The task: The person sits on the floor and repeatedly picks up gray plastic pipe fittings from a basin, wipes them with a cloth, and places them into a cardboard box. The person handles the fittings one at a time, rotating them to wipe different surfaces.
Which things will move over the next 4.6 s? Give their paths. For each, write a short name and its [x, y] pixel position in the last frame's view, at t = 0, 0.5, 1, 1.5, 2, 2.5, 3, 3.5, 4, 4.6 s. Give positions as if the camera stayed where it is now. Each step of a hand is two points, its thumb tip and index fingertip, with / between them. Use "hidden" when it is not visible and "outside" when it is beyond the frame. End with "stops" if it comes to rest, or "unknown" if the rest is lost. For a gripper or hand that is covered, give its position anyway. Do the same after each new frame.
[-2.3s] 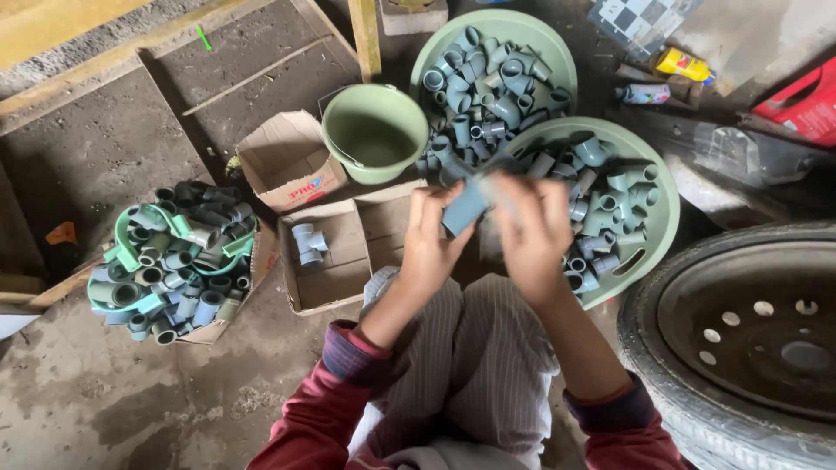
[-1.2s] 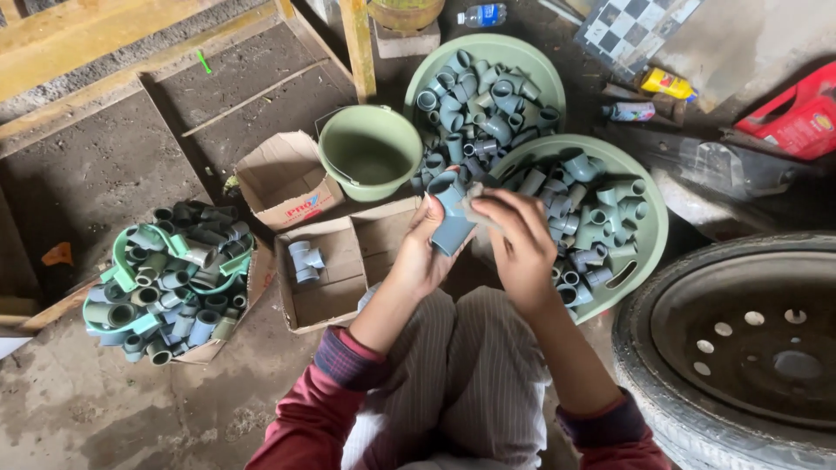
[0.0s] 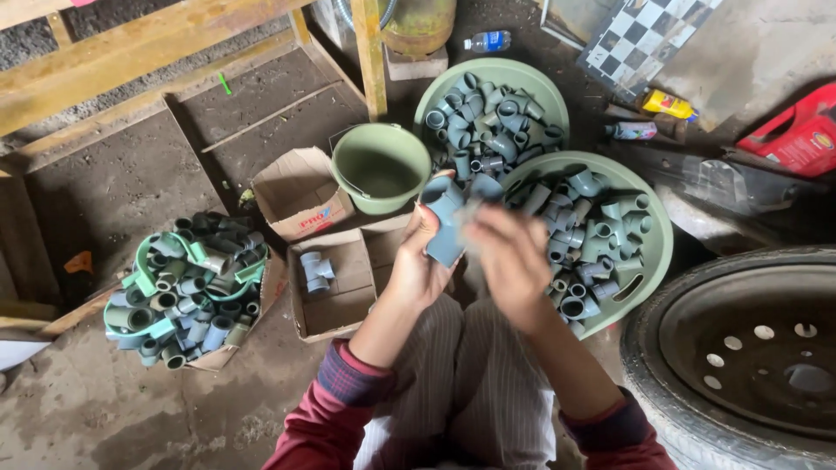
blue plastic tee fitting: [447, 219] [453, 229] [457, 220] [463, 227] [454, 220] [466, 225] [467, 223] [472, 244] [452, 231] [347, 256]
gray-beige wiping cloth: [472, 232] [482, 222] [506, 247] [500, 253] [475, 247] [480, 286] [543, 210] [479, 211] [472, 232] [394, 266]
left hand: [428, 204]/[445, 178] [422, 213]/[445, 176] [437, 224]/[427, 158] [430, 214]/[452, 179] [427, 205]/[442, 176] [451, 246]/[451, 185] [432, 204]/[455, 194] [440, 206]/[463, 213] [424, 207]/[432, 174] [322, 237]/[306, 236]
right hand: [476, 231]/[465, 229] [476, 217]/[474, 213] [516, 228]/[512, 227] [503, 238]/[491, 221] [493, 243]/[463, 245] [489, 236]/[475, 209] [547, 216]/[555, 183] [490, 210]/[475, 202] [476, 217]/[465, 204] [356, 261]/[361, 238]

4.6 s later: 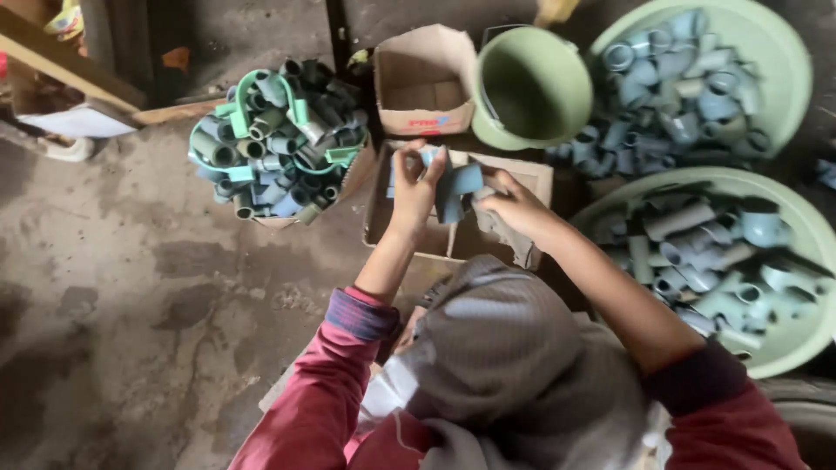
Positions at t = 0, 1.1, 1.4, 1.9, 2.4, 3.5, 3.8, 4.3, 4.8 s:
blue plastic tee fitting: [455, 187] [399, 215] stops
gray-beige wiping cloth: [503, 225] [593, 240] [648, 308] [667, 293] [709, 294] [734, 368] [757, 388] [618, 349] [614, 353]
large gray plastic tee fitting: [695, 248] [695, 248] [695, 248] [712, 248] [763, 227] [731, 303] [692, 270] [648, 274] [648, 275]
short gray slotted pipe piece: hidden hidden hidden hidden [789, 179] [752, 324] [772, 323] [686, 343] [681, 343]
left hand: [439, 152]/[419, 142] [549, 208]/[553, 200] [654, 248]/[659, 242] [697, 238]/[670, 240] [750, 245]/[769, 191] [694, 303]/[746, 274] [655, 272]/[694, 241] [631, 290]/[645, 245] [632, 289]/[638, 248]
right hand: [468, 202]/[479, 173] [583, 200]/[580, 185] [659, 279]/[673, 279] [693, 268]/[704, 267] [755, 261]/[761, 254] [717, 338]/[733, 325] [765, 345]/[770, 340] [669, 349]/[661, 347] [655, 339]/[660, 359]

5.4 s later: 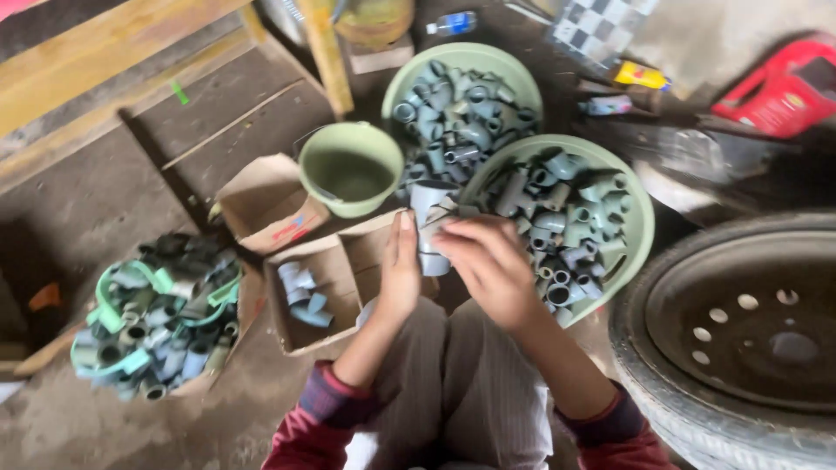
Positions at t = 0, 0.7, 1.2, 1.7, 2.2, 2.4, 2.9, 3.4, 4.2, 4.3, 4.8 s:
gray-beige wiping cloth: [441, 222] [449, 215] [441, 231] [445, 224] [454, 220] [420, 241] [458, 247] [431, 255] [464, 255] [452, 256] [447, 267]
large gray plastic tee fitting: [431, 227] [410, 214] [410, 213] [421, 228] [431, 227] [414, 231] [422, 235] [415, 223] [419, 244] [414, 241] [409, 236]
left hand: [407, 210]/[413, 205] [397, 223]/[393, 213] [402, 221]/[400, 201] [408, 230]/[413, 212] [412, 227]/[408, 207] [385, 216]/[411, 193] [393, 226]/[412, 205] [385, 217]/[396, 198] [443, 244]/[424, 214] [436, 237]/[424, 220] [418, 227]/[419, 245]
right hand: [443, 248]/[434, 242] [445, 205]/[458, 186] [427, 229]/[438, 213] [455, 198]/[449, 189] [446, 205]/[436, 192] [424, 254]/[405, 253] [460, 237]/[458, 220] [436, 265]/[424, 258] [458, 215]/[453, 199] [455, 227]/[449, 211] [455, 252]/[456, 243]

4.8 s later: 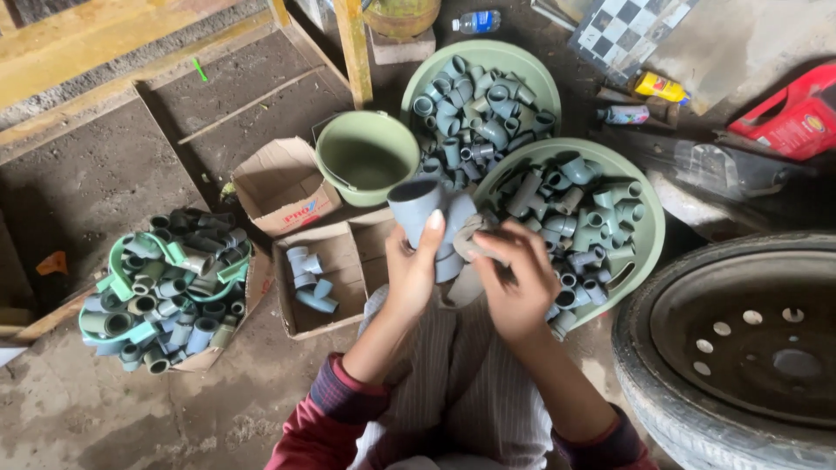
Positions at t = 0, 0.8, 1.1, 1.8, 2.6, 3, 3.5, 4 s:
gray-beige wiping cloth: [468, 258] [518, 270] [524, 239] [587, 233] [498, 250] [514, 299] [568, 229] [490, 248]
large gray plastic tee fitting: [432, 225] [475, 262] [492, 273] [464, 260] [466, 254] [472, 245] [464, 236] [453, 275]
left hand: [441, 217]/[439, 235] [491, 283]/[473, 236] [495, 294]/[491, 248] [496, 283]/[469, 230] [498, 278]/[467, 224] [477, 264]/[468, 231] [485, 274]/[456, 205] [477, 308]/[468, 240]
right hand: [476, 244]/[479, 235] [513, 232]/[505, 214] [501, 220]/[493, 205] [490, 244]/[480, 244] [502, 225]/[504, 239] [494, 240]/[521, 246] [555, 213]/[583, 178] [515, 258]/[491, 254]

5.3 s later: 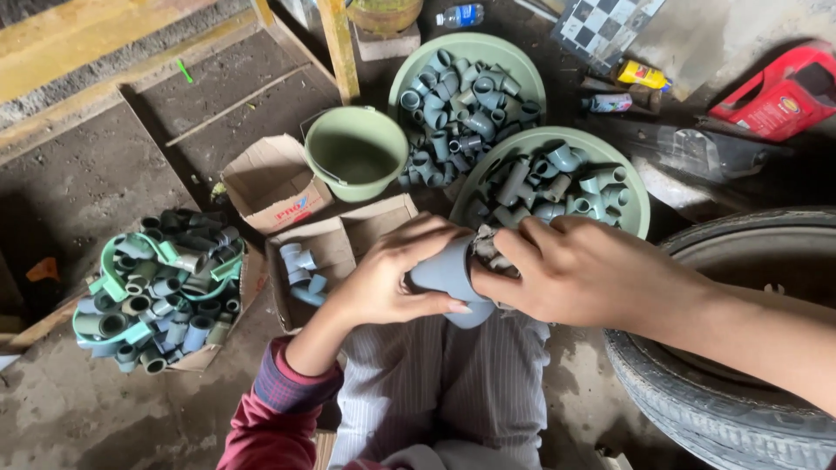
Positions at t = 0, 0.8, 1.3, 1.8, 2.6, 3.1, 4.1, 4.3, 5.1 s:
gray-beige wiping cloth: [494, 253] [580, 229] [493, 260] [543, 199] [463, 266] [483, 260] [432, 241] [455, 226] [481, 242]
large gray plastic tee fitting: [451, 277] [441, 240] [442, 252] [433, 233] [445, 217] [434, 243] [409, 244] [414, 239] [442, 209]
left hand: [469, 311]/[475, 237] [444, 275]/[439, 202] [451, 288]/[441, 221] [442, 264]/[420, 201] [450, 218]/[437, 184] [399, 229]/[412, 182] [371, 201]/[422, 177] [375, 198]/[423, 172] [454, 217]/[400, 157]
right hand: [523, 247]/[502, 266] [602, 229]/[582, 178] [487, 263]/[478, 250] [569, 199]/[569, 155] [468, 288]/[456, 263] [481, 265]/[476, 242] [445, 252]/[422, 245] [468, 226]/[447, 217] [475, 250]/[472, 232]

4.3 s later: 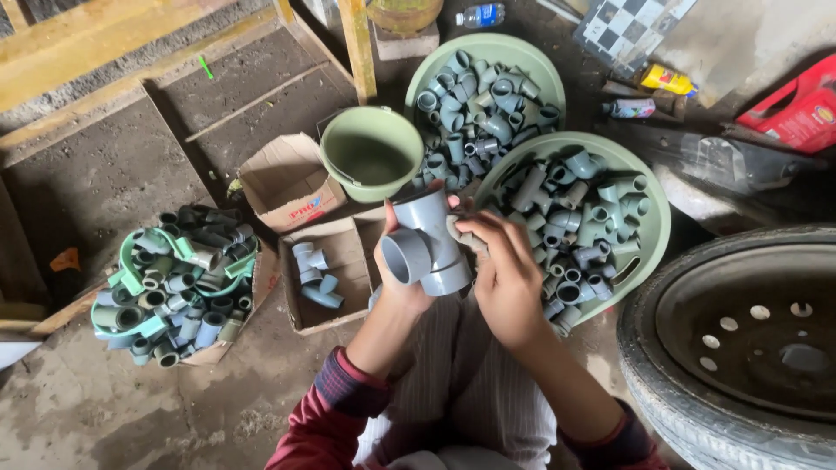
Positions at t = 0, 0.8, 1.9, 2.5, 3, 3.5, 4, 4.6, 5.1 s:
gray-beige wiping cloth: [468, 235] [494, 251] [524, 183] [523, 236] [452, 260] [483, 210] [497, 252] [449, 245] [471, 222]
large gray plastic tee fitting: [426, 245] [455, 217] [461, 243] [431, 208] [450, 213] [450, 232] [445, 231] [435, 249] [452, 261]
left hand: [389, 203]/[437, 179] [467, 226]/[415, 164] [439, 233]/[438, 220] [369, 189]/[414, 178] [403, 204]/[458, 201] [423, 216]/[422, 183] [405, 202]/[440, 191] [387, 215]/[421, 192] [402, 235]/[433, 191]
right hand: [482, 235]/[460, 226] [488, 259]/[485, 242] [539, 205]/[519, 191] [568, 220]/[546, 198] [470, 279]/[448, 269] [485, 242]/[478, 209] [509, 249]/[479, 244] [463, 264]/[433, 268] [485, 240]/[471, 227]

